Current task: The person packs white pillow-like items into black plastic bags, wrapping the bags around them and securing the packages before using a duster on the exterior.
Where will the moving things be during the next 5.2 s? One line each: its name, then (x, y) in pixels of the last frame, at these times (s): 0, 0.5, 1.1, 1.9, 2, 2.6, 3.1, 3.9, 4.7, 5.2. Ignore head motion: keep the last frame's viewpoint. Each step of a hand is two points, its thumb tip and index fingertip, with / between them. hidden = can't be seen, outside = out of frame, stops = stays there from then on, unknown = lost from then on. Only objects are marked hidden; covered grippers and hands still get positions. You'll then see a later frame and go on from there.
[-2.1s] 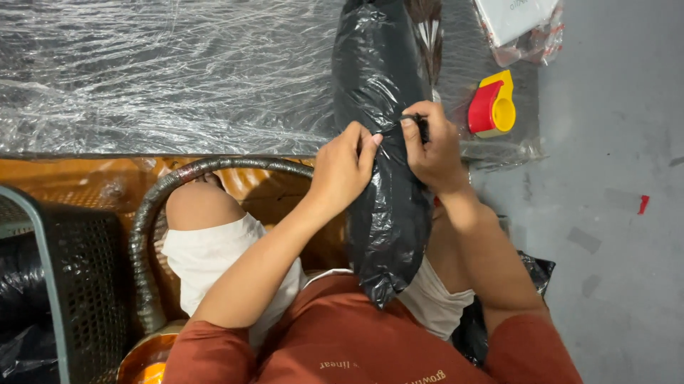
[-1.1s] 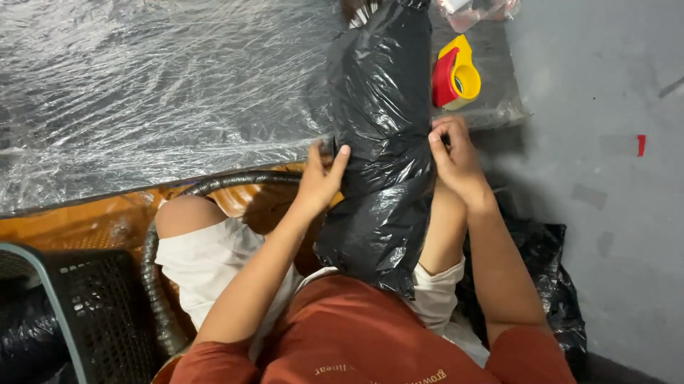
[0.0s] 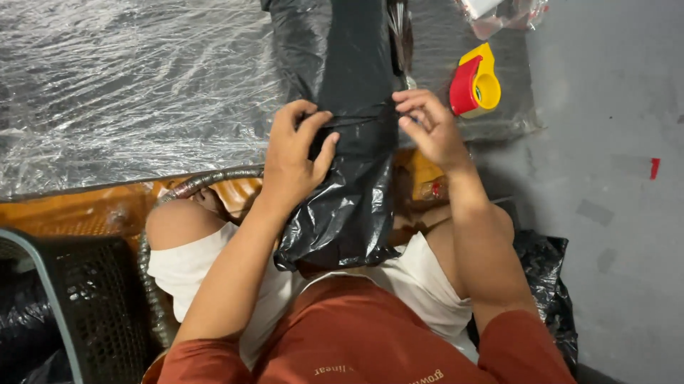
black plastic-wrapped package: (344, 126) (348, 128) (350, 129) (354, 127) (354, 126) (348, 138) (334, 139) (337, 144) (329, 146) (334, 150)
left hand: (337, 135)/(329, 117) (337, 131)/(337, 125) (356, 139)/(345, 124) (372, 141)/(360, 130) (372, 142)/(358, 134) (356, 132)/(339, 127) (321, 143)/(309, 141) (299, 142)/(283, 146) (288, 125)/(279, 141) (268, 106)/(271, 128)
right hand: (401, 117)/(402, 107) (390, 126)/(394, 124) (382, 127)/(385, 123) (383, 133)/(385, 129) (383, 132)/(383, 128) (374, 127)/(373, 120) (367, 130)/(370, 128) (390, 126)/(394, 122) (392, 119)/(389, 127) (394, 116)/(390, 120)

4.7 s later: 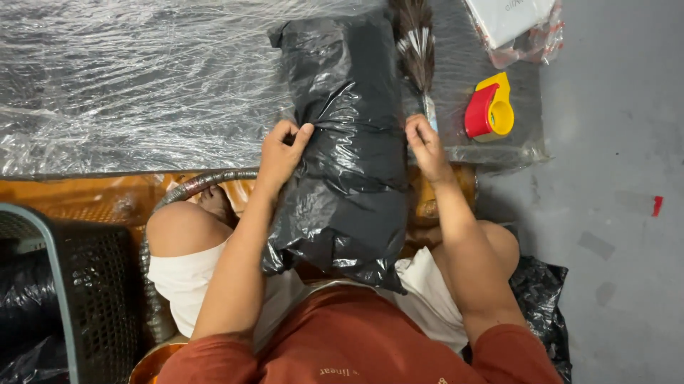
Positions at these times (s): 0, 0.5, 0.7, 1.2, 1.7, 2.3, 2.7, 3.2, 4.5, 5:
black plastic-wrapped package: (347, 149) (352, 154) (359, 150) (350, 158) (340, 142) (338, 143) (339, 139) (339, 137) (333, 144) (333, 142)
left hand: (310, 125)/(299, 140) (294, 106)/(294, 127) (287, 90)/(293, 107) (282, 95)/(287, 112) (289, 97)/(286, 112) (321, 129)/(314, 120) (315, 106)/(308, 109) (331, 105)/(312, 106) (334, 106)/(320, 112) (314, 102)/(307, 111)
right hand: (410, 128)/(407, 137) (412, 126)/(407, 130) (412, 121)/(405, 125) (408, 108)/(396, 108) (401, 107)/(399, 103) (382, 119)/(385, 113) (388, 104)/(391, 101) (376, 103)/(375, 95) (377, 116)/(376, 106) (383, 104)/(385, 100)

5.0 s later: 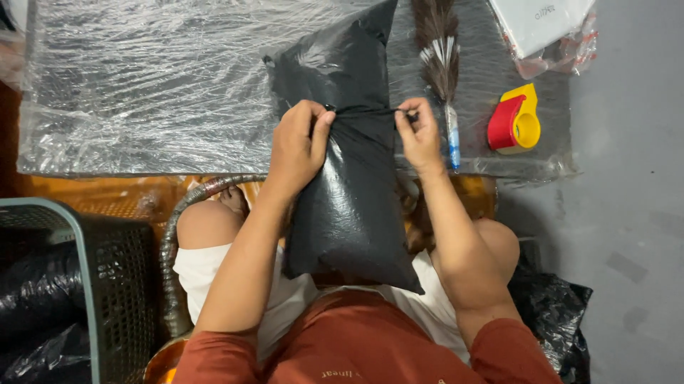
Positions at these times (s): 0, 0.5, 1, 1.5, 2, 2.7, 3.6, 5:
black plastic-wrapped package: (348, 151) (357, 157) (334, 159) (324, 163) (323, 163) (325, 164) (331, 173) (335, 170)
left hand: (332, 113)/(325, 122) (336, 132)/(330, 124) (322, 108)/(318, 110) (316, 113)/(300, 117) (321, 114)/(314, 117) (310, 105)/(305, 100) (288, 97)/(279, 101) (317, 108)/(308, 110)
right hand: (399, 114)/(401, 110) (384, 109)/(389, 101) (355, 118)/(359, 101) (359, 134)/(360, 129) (353, 129)/(353, 129) (361, 118)/(363, 118) (378, 115)/(382, 126) (388, 137)/(386, 132)

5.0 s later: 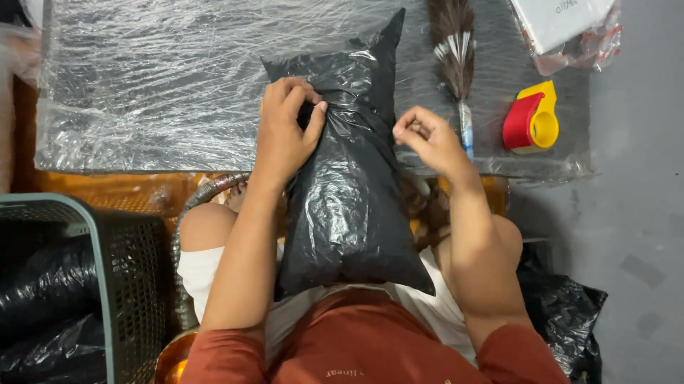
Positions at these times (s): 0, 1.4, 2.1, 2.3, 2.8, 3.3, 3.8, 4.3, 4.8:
black plastic-wrapped package: (344, 165) (342, 166) (344, 168) (341, 165) (346, 165) (349, 168) (343, 171) (356, 174) (345, 173)
left hand: (326, 103)/(318, 105) (346, 125)/(359, 118) (340, 127)/(333, 122) (343, 133)/(336, 131) (357, 123)/(347, 125) (358, 108)/(344, 108) (340, 109)/(331, 103) (333, 110)/(314, 79) (331, 98)/(314, 69)
right hand: (398, 133)/(396, 128) (377, 136)/(366, 135) (377, 133)/(380, 131) (380, 131)/(374, 139) (374, 144)/(382, 140) (382, 122)/(386, 126) (383, 116)/(380, 133) (380, 126)/(383, 127) (380, 127)/(380, 125)

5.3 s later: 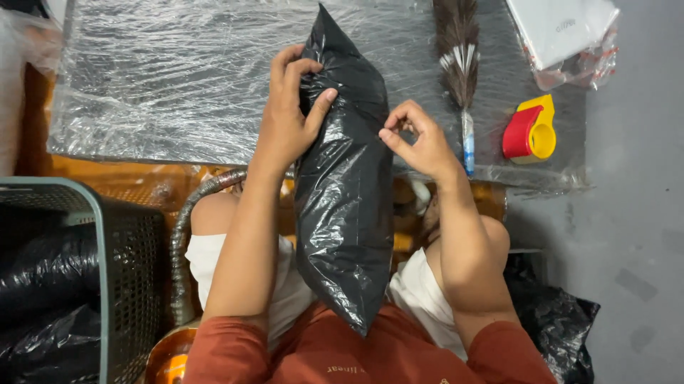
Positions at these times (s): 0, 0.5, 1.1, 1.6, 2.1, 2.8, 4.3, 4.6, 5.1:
black plastic-wrapped package: (344, 171) (343, 169) (350, 166) (340, 165) (340, 163) (359, 146) (369, 145) (365, 143) (396, 109)
brown feather duster: (461, 66) (461, 66) (461, 66) (461, 66) (461, 66) (466, 60) (436, 154) (431, 157) (379, 178)
left hand: (333, 94)/(319, 69) (326, 92)/(312, 67) (331, 100)/(319, 75) (321, 100)/(314, 105) (314, 92)/(308, 99) (333, 98)/(320, 69) (388, 80)/(361, 46) (376, 69)/(340, 45) (336, 64)/(310, 73)
right hand: (385, 135)/(391, 131) (392, 132)/(396, 131) (396, 119)/(403, 117) (390, 135)/(392, 127) (396, 122)/(400, 121) (454, 99)/(467, 89) (448, 219)/(439, 230) (459, 227)/(452, 238) (417, 245)/(415, 239)

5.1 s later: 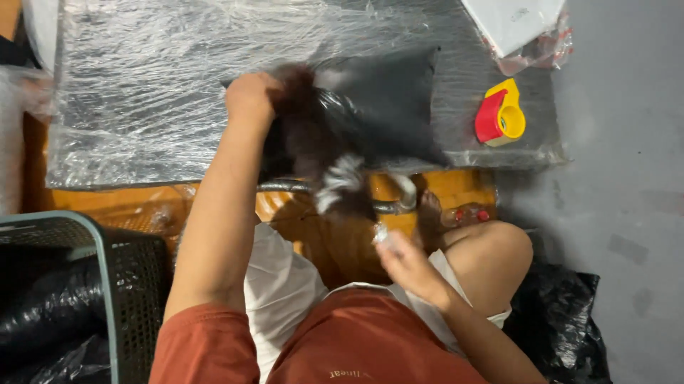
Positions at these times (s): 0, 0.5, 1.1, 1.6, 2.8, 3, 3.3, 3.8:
black plastic-wrapped package: (353, 115) (338, 110) (339, 110) (339, 100) (328, 42) (324, 39) (325, 47) (343, 45)
brown feather duster: (342, 181) (424, 132) (478, 67) (451, 32) (372, 73) (346, 93) (437, 65) (454, 71)
left hand: (288, 81)/(266, 93) (302, 71)/(266, 104) (291, 87)/(250, 97) (300, 138)/(269, 141) (281, 85)/(222, 73) (275, 79)/(224, 64) (288, 71)/(276, 71) (299, 56)/(289, 61)
right hand: (390, 242)/(388, 236) (411, 216)/(411, 220) (449, 150)/(456, 159) (433, 104)/(435, 113) (382, 155)/(384, 167) (372, 171)/(378, 175) (415, 146)/(411, 154) (423, 134)/(418, 143)

